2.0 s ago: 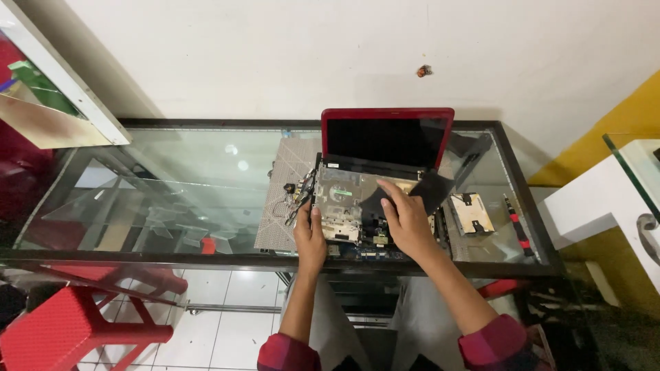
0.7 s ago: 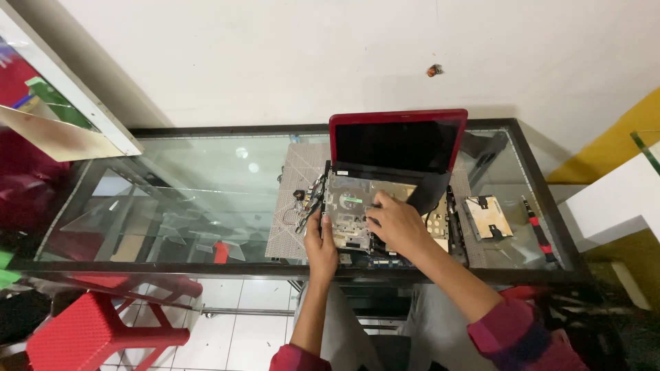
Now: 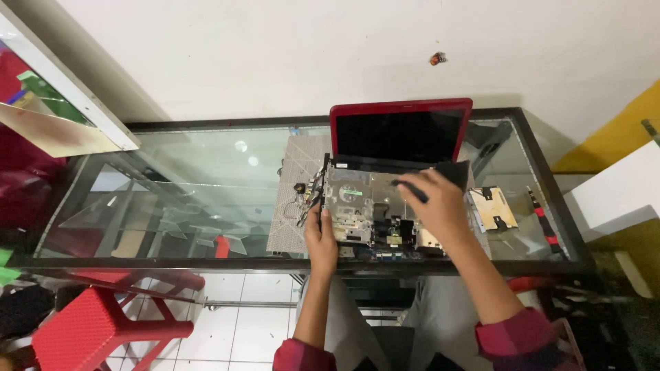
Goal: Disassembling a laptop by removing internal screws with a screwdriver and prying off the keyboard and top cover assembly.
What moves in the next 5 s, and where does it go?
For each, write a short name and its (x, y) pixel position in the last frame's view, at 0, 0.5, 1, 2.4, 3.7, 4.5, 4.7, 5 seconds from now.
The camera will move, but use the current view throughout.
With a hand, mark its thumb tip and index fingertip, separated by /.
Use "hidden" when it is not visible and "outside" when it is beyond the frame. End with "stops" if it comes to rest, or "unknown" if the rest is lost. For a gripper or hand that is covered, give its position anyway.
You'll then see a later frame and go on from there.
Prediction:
dark cloth: (445, 177) (529, 183) (479, 224) (469, 222) (408, 192) (481, 200) (479, 204) (471, 208)
right hand: (402, 191)/(400, 181) (529, 193)/(558, 170) (407, 211)/(401, 204) (425, 205)/(413, 187) (354, 212)/(340, 212) (440, 209)/(418, 202) (433, 222)/(412, 210) (431, 235)/(408, 229)

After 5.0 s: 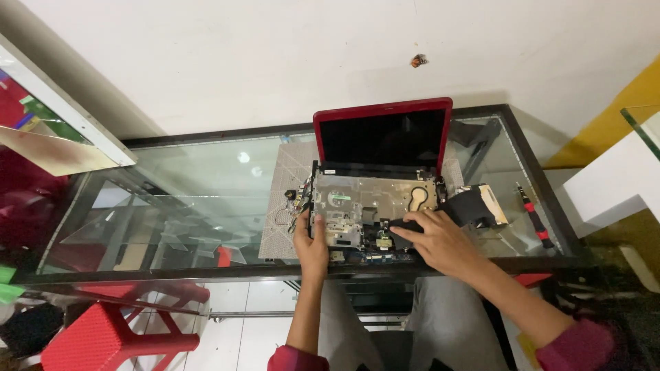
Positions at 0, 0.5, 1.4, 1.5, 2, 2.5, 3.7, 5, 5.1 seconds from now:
laptop top cover with keyboard: (375, 209) (373, 207) (373, 206) (373, 205) (374, 200) (377, 197) (375, 200) (366, 196) (367, 199)
dark cloth: (456, 209) (452, 203) (476, 217) (479, 217) (477, 218) (412, 223) (426, 236) (465, 258) (458, 262)
right hand: (418, 237)/(395, 233) (406, 218)/(385, 216) (415, 203)/(401, 200) (419, 196)/(404, 192) (415, 195)/(398, 189) (354, 200)/(337, 187) (420, 204)/(394, 198) (432, 207)/(416, 193) (430, 216)/(413, 202)

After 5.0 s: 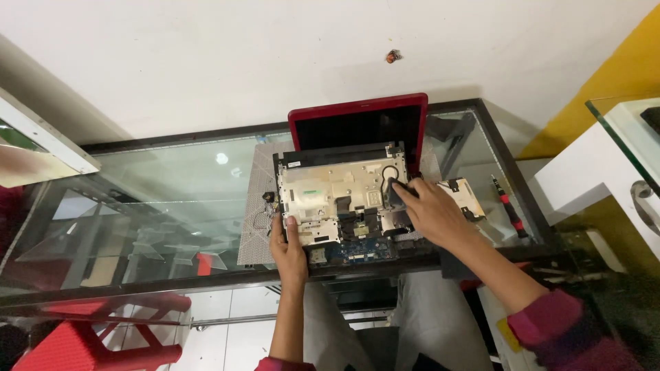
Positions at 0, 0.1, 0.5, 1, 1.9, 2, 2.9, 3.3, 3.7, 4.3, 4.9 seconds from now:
dark cloth: (445, 253) (438, 257) (411, 187) (411, 195) (444, 229) (449, 240) (453, 211) (456, 217) (454, 222) (386, 181) (370, 216)
right hand: (411, 203)/(395, 190) (410, 213)/(393, 199) (412, 193)/(399, 182) (419, 204)/(404, 188) (399, 214)/(384, 205) (402, 228)/(389, 221) (403, 187)/(384, 179) (413, 197)/(396, 185) (409, 215)/(389, 203) (399, 179)/(386, 161) (315, 194)/(299, 185)

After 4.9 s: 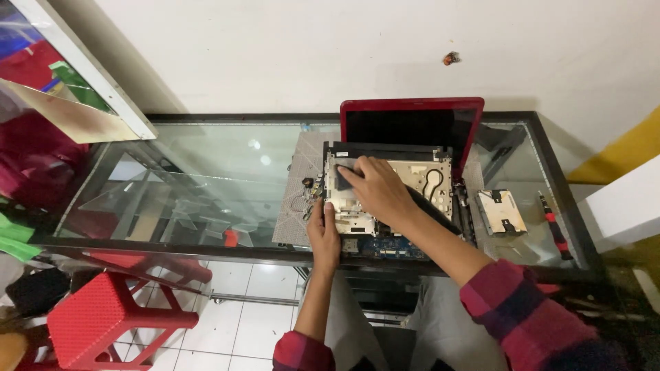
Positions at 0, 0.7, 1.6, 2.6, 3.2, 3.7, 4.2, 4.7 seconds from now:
laptop top cover with keyboard: (389, 192) (378, 185) (404, 215) (409, 222) (403, 218) stops
dark cloth: (425, 206) (482, 178) (519, 194) stops
left hand: (326, 206)/(327, 197) (314, 211)/(326, 202) (394, 272)/(415, 265) (344, 225)/(338, 210) (363, 239)/(347, 212) (378, 253)/(351, 221) (378, 260)/(343, 225) (383, 258)/(347, 225)
right hand: (357, 184)/(343, 173) (493, 158)/(500, 149) (436, 209)/(431, 193) (437, 186)/(442, 178) (434, 181)/(440, 174) (434, 181)/(444, 172) (451, 200)/(463, 186) (449, 209)/(457, 190)

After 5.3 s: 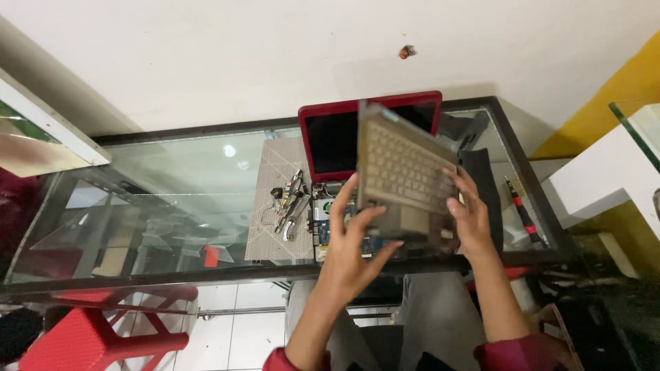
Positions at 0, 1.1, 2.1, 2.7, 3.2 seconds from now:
laptop top cover with keyboard: (406, 177) (507, 161) (390, 219) (379, 221) (378, 223)
curved silver metal bracket: (289, 230) (289, 230) (287, 218) (286, 204) (278, 201)
left hand: (398, 240)/(382, 210) (415, 202)/(418, 175) (290, 229)/(293, 215) (283, 213)/(283, 213) (271, 219)/(278, 220)
right hand: (449, 196)/(450, 173) (496, 219)/(460, 191) (444, 210)/(449, 188) (428, 211)/(443, 194) (429, 212)/(441, 193)

